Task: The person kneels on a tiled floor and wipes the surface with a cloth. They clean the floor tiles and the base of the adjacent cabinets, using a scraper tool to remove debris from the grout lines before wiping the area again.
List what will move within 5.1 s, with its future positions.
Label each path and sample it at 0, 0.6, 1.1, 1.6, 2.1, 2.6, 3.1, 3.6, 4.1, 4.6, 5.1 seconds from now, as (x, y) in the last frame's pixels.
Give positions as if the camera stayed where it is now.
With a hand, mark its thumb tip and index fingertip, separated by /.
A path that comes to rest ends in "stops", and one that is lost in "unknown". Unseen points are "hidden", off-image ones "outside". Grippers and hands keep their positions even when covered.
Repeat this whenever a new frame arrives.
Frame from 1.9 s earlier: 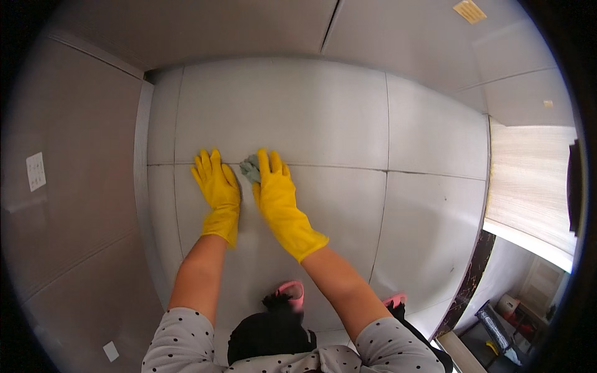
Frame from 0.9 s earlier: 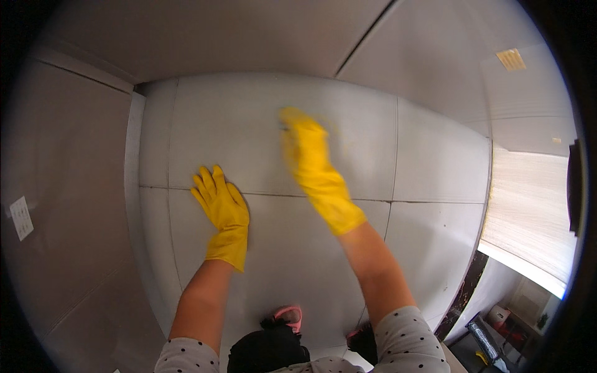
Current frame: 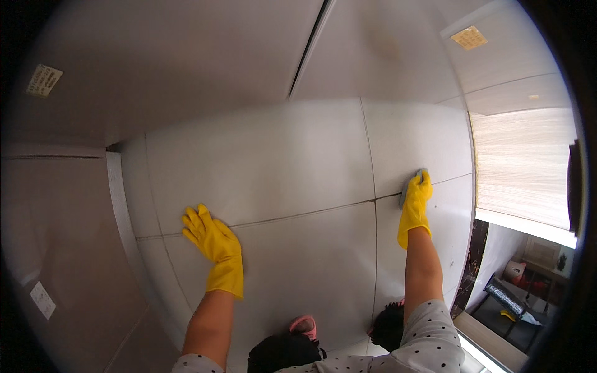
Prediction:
light green cloth: (409, 186) (357, 144) (299, 105) (415, 237) (412, 219) (425, 257) (427, 292) (338, 260) (421, 210) (315, 278) (416, 256)
left hand: (216, 218)/(201, 204) (217, 219)/(202, 203) (219, 219)/(204, 203) (219, 215)/(207, 200) (197, 236)/(192, 220) (333, 275)/(333, 266) (423, 291)/(424, 287) (348, 306)/(349, 295) (324, 290)/(324, 280) (281, 272)/(281, 261) (265, 267)/(266, 256)
right hand: (410, 162)/(414, 154) (289, 122)/(284, 102) (301, 128)/(296, 113) (423, 229)/(431, 222) (403, 230)/(408, 218) (434, 252)/(432, 245) (422, 291)/(432, 279) (335, 268)/(337, 252) (414, 214)/(416, 207) (320, 278)/(316, 271) (416, 251)/(420, 242)

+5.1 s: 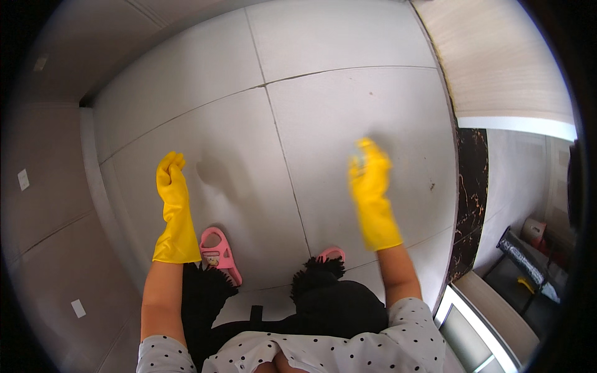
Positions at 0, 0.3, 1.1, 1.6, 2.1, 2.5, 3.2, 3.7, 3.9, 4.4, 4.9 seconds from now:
light green cloth: (360, 159) (321, 179) (407, 187) (385, 189) (342, 212) (348, 228) (349, 232) (360, 223) (351, 240) (358, 237) (348, 212)
left hand: (170, 164)/(172, 154) (177, 152)/(180, 142) (200, 135)/(207, 126) (191, 133)/(202, 124) (269, 183)/(276, 175) (271, 178)/(279, 170) (270, 168)/(277, 158) (305, 237)/(325, 225) (310, 244)/(328, 236) (323, 190)/(341, 181) (297, 183)/(313, 170)
right hand: (357, 150)/(362, 138) (319, 192)/(316, 181) (402, 189)/(406, 177) (374, 197)/(377, 186) (333, 229)/(335, 214) (337, 240)/(339, 226) (340, 243)/(340, 231) (357, 225)/(362, 214) (348, 243)/(354, 231) (353, 248)/(354, 236) (364, 214)/(364, 200)

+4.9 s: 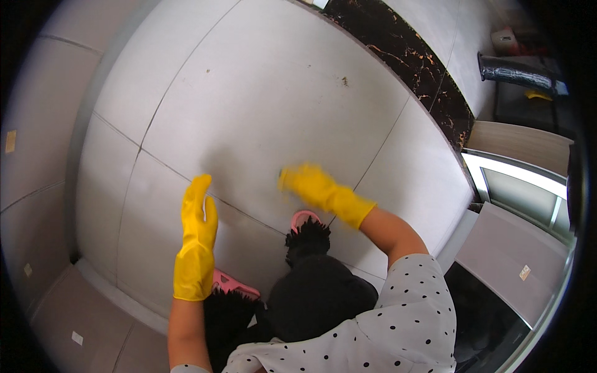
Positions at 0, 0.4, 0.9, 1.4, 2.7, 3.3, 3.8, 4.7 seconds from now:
light green cloth: (283, 175) (318, 197) (333, 178) (334, 187) (340, 123) (401, 187) (375, 100) (285, 164)
left hand: (206, 198)/(207, 178) (202, 199)/(201, 180) (205, 200)/(200, 179) (230, 228)/(205, 194) (211, 211)/(195, 184) (180, 183)/(183, 173) (137, 219)/(137, 210) (271, 141)/(275, 140)
right hand: (299, 164)/(287, 153) (329, 210)/(319, 201) (338, 184)/(334, 168) (333, 188)/(332, 176) (338, 125)/(348, 116) (403, 183)/(405, 176) (377, 95)/(373, 89) (300, 168)/(287, 128)

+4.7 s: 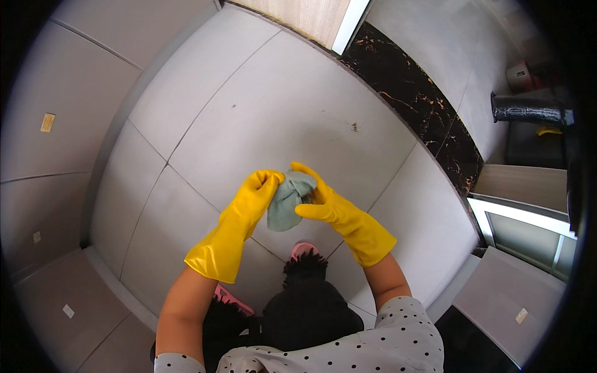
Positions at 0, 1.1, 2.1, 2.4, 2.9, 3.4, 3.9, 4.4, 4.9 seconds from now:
light green cloth: (288, 199) (351, 150) (358, 160) (360, 161) (352, 161) (349, 165) (323, 183) (300, 172) (270, 186)
left hand: (279, 177)/(283, 177) (252, 177)/(261, 174) (326, 179)/(342, 147) (328, 173)/(339, 143) (316, 170)/(326, 144) (328, 177)/(327, 142) (313, 186)/(317, 167) (276, 175)/(266, 165) (272, 197)/(267, 181)
right hand: (298, 204)/(293, 168) (367, 147)/(362, 137) (372, 152)/(370, 144) (372, 152)/(371, 145) (366, 152)/(365, 145) (356, 161)/(351, 155) (343, 159)/(338, 161) (325, 174)/(329, 169) (299, 202)/(302, 184)

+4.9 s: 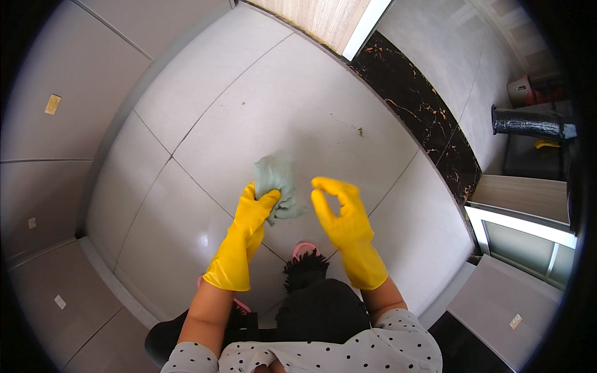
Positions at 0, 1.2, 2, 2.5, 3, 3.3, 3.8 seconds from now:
light green cloth: (277, 185) (290, 197) (374, 215) (359, 213) (337, 182) (326, 195) (292, 199)
left hand: (280, 195)/(275, 179) (274, 193)/(276, 184) (151, 155)/(153, 144) (142, 182)/(147, 171) (118, 212)/(121, 202) (120, 238)/(121, 230) (146, 287)/(146, 281)
right hand: (309, 201)/(313, 182) (295, 197)/(299, 182) (362, 219)/(375, 210) (358, 223)/(367, 205) (342, 194)/(339, 176) (332, 198)/(325, 188) (295, 204)/(288, 194)

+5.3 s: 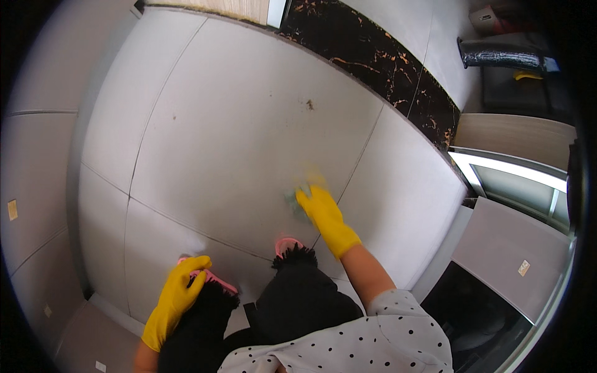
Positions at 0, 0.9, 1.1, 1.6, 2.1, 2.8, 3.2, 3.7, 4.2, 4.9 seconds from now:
light green cloth: (299, 200) (331, 175) (299, 155) (242, 194) (266, 182) (123, 130) (104, 162) (106, 141) (84, 152) (81, 153)
left hand: (203, 274)/(205, 262) (191, 267)/(192, 253) (183, 267)/(182, 253) (243, 206)/(235, 175) (261, 198)/(264, 168) (150, 188)/(114, 184) (153, 180)/(121, 188) (149, 187)/(114, 189) unknown
right hand: (299, 193)/(304, 191) (325, 178)/(332, 170) (296, 154)/(306, 145) (240, 208)/(234, 188) (261, 176)/(258, 164) (124, 136)/(115, 123) (96, 176)/(91, 173) (97, 128)/(102, 124) (78, 145)/(84, 141) (76, 141)/(84, 139)

